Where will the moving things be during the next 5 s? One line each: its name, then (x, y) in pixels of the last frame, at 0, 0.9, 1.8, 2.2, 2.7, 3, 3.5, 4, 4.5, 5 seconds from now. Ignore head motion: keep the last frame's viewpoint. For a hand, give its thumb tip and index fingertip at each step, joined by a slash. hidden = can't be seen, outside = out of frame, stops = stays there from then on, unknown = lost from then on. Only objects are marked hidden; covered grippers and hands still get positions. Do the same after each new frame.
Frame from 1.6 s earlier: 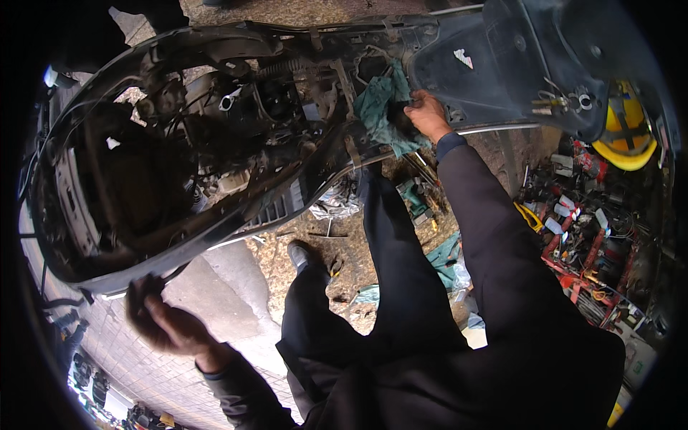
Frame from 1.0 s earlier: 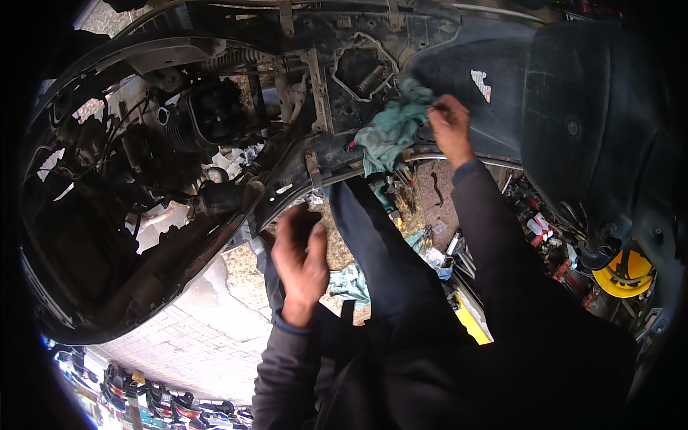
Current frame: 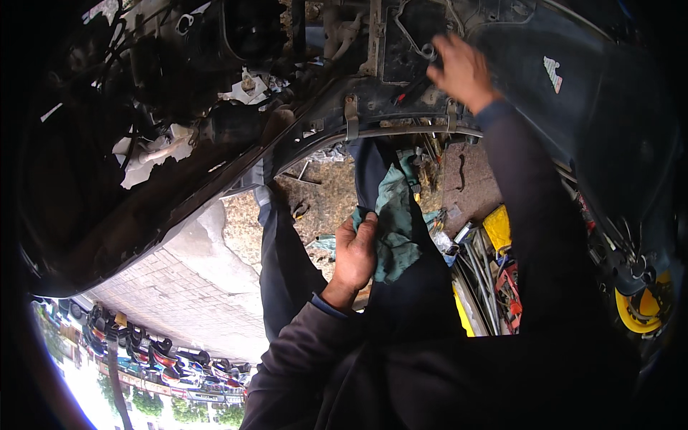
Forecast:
green cloth rag: (393, 226) (343, 162) (377, 127) stops
small metal cylindrical part: (429, 51) hidden hidden hidden hidden hidden hidden (259, 7) (272, 7) (286, 8)
left hand: (372, 215)/(381, 227) (353, 176)/(347, 165) (63, 271)/(52, 261) (66, 273)/(55, 256) (65, 274)/(56, 256) (64, 272)/(58, 256) (65, 273)/(61, 258) (65, 271)/(60, 255) (64, 272)/(60, 256) (67, 275)/(63, 260)
right hand: (434, 65)/(434, 42) (364, 173)/(354, 172) (276, 9)/(274, 3) (276, 11)/(278, 6) (270, 13)/outside (275, 20)/(270, 7) (271, 18)/(254, 4) (269, 15)/(260, 7) (274, 20)/(261, 8) (279, 19)/(268, 7)

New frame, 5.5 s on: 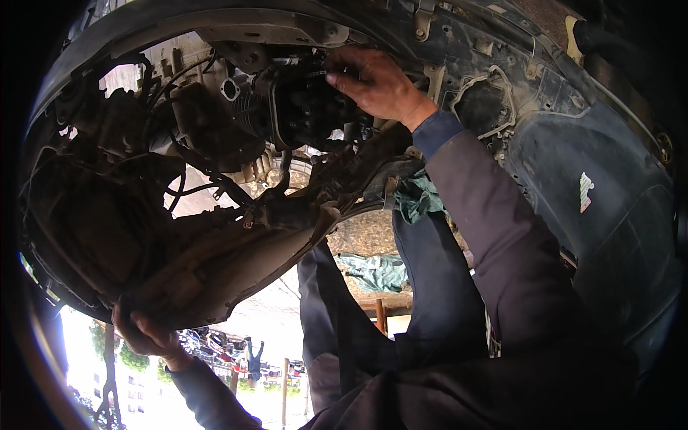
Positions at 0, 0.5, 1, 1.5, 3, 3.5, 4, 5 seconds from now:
small metal cylindrical part: (320, 73) (362, 78) hidden hidden hidden hidden hidden hidden
left hand: (132, 316)/(121, 297) (131, 315)/(121, 296) (130, 315)/(119, 297) (132, 318)/(120, 296) (130, 313)/(116, 292) (123, 316)/(112, 291) (116, 315)/(108, 294) (128, 317)/(120, 294)
right hand: (336, 82)/(331, 66) (349, 83)/(342, 70) (346, 84)/(344, 68) (322, 85)/(315, 77) (299, 82)/(302, 71) (299, 76)/(298, 66) (302, 70)/(299, 63) (302, 77)/(300, 67)

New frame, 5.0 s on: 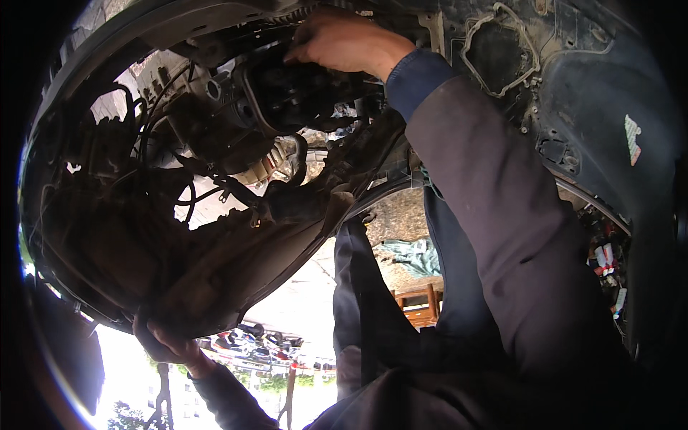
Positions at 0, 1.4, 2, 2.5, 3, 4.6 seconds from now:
right hand: (285, 59)/(283, 51) (292, 61)/(307, 59) (299, 64)/(309, 56) (308, 62)/(309, 54) (293, 62)/(300, 59) (354, 95)/(349, 98)

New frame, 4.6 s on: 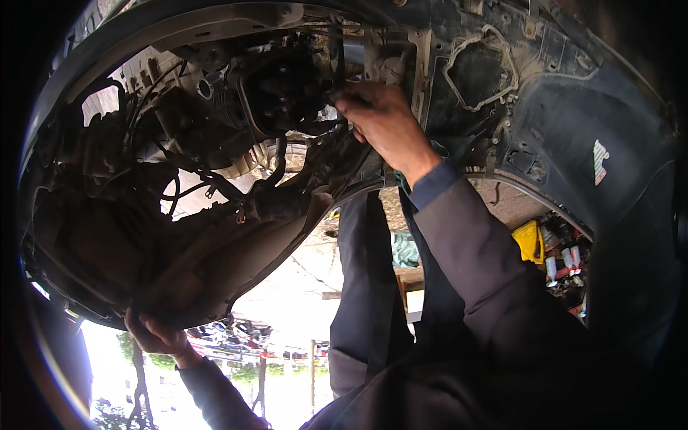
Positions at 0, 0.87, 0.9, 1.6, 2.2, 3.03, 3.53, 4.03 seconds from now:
small metal cylindrical part: (335, 97) (357, 164) (358, 156) hidden hidden hidden hidden hidden
left hand: (142, 321)/(132, 301) (268, 87)/(261, 72) (275, 89)/(264, 76) (305, 102)/(292, 77) (340, 254)/(335, 224) (273, 133)/(273, 94) (334, 105)/(286, 72) (339, 95)/(283, 82)
right hand: (340, 104)/(333, 106) (359, 186)/(346, 164) (360, 180)/(347, 158) (298, 84)/(280, 75) (281, 62)/(276, 62) (269, 54)/(270, 56) (305, 81)/(292, 78) (307, 83)/(286, 75)

